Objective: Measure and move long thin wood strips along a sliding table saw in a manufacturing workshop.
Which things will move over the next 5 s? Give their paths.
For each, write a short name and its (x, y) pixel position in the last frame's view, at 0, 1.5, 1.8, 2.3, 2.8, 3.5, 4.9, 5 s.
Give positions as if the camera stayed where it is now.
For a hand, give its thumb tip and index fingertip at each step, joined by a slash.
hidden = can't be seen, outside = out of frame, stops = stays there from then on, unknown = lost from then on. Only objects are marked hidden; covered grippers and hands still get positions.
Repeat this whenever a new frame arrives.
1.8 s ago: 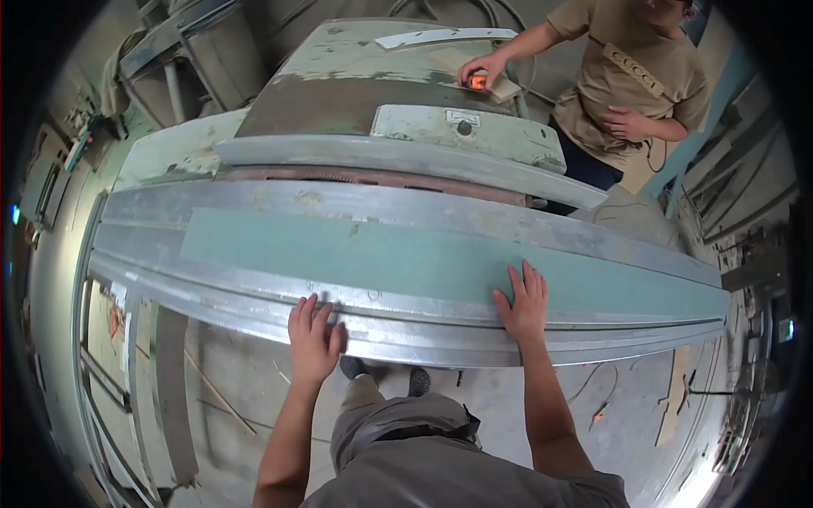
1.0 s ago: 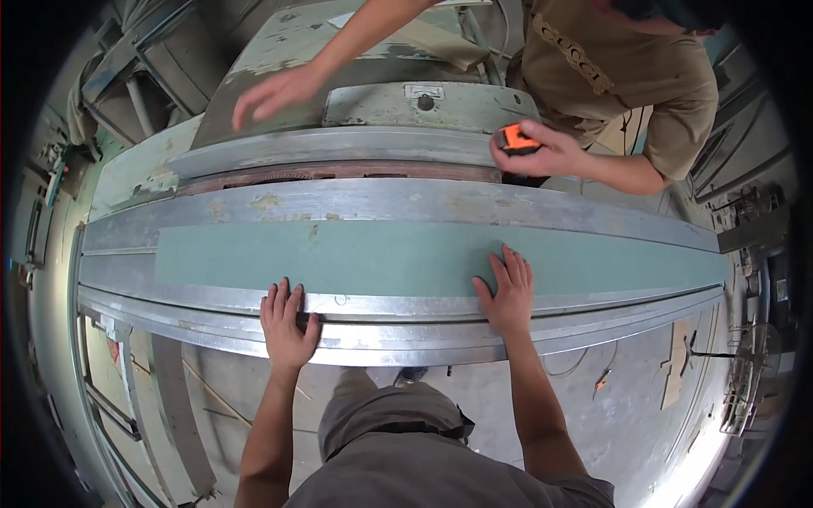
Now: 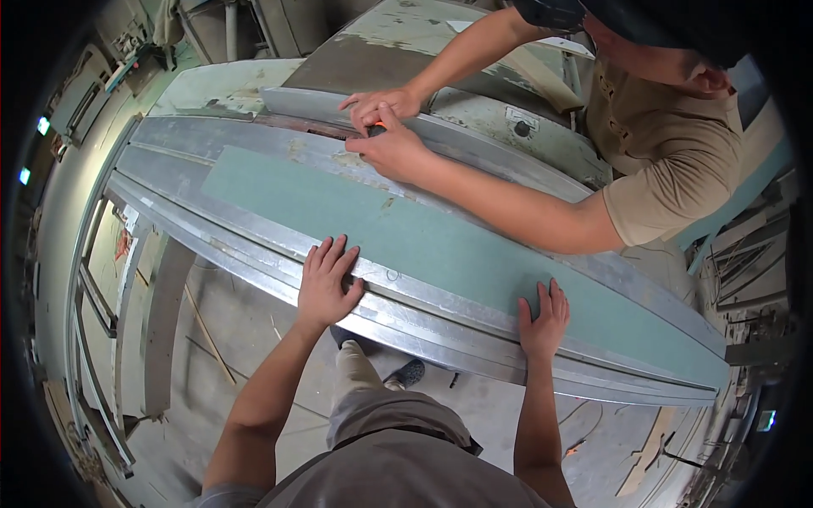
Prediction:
left hand: (359, 283)/(355, 250) (360, 284)/(356, 251) (363, 288)/(358, 253) (347, 286)/(357, 262) (421, 372)/(425, 366) (431, 373)/(430, 372) stops
right hand: (524, 303)/(543, 286) (525, 305)/(543, 287) (522, 308)/(541, 291) (476, 310)/(494, 293) stops

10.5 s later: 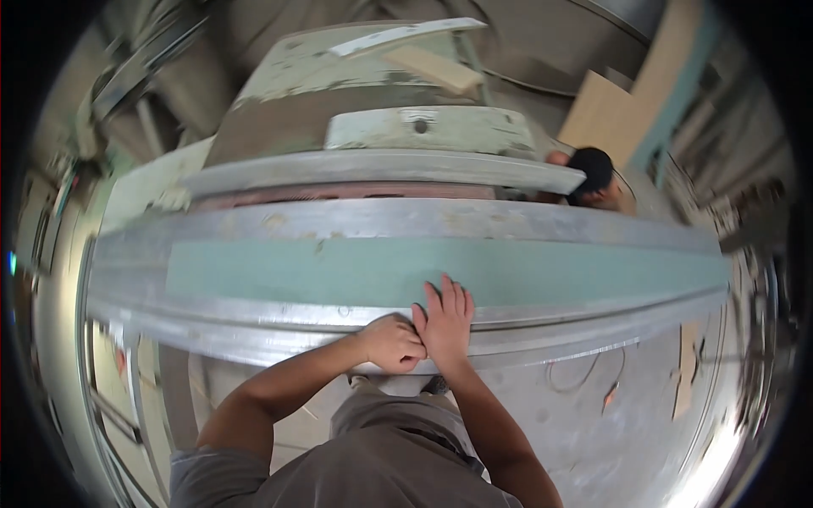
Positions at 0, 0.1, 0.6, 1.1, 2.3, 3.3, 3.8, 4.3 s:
left hand: (414, 357)/(416, 357) (417, 358)/(416, 357) (401, 313)/(389, 285) stops
right hand: (419, 308)/(432, 284) (416, 312)/(427, 285) (418, 318)/(426, 285) (439, 296)/(447, 257) unknown

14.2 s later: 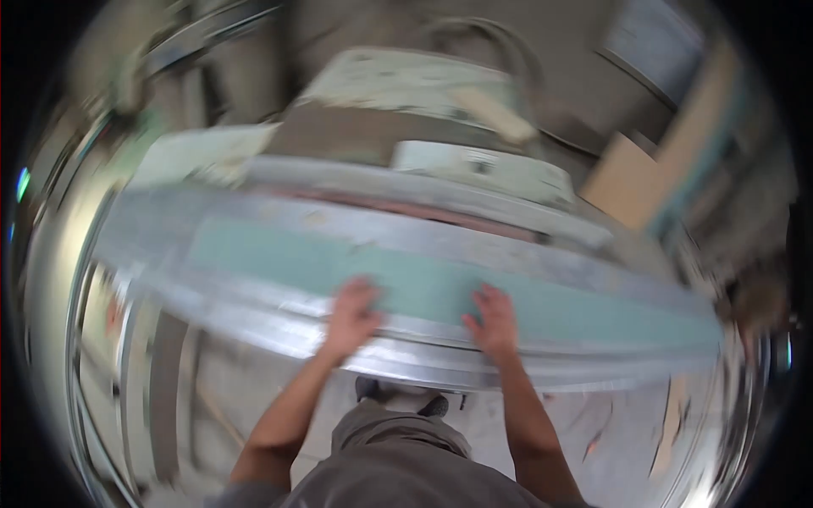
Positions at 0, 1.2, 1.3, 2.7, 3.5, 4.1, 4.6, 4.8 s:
aluminum sliding saw table: (413, 320) (492, 336) (489, 335) (542, 335) (543, 330) (446, 323) (428, 317) (432, 310)
right hand: (466, 317)/(476, 295) (555, 377)/(562, 386) (555, 377)/(559, 385) (609, 371)/(606, 381) (621, 369)/(618, 377) (640, 366)/(637, 375) (663, 349)/(651, 357) (659, 346)/(668, 355)

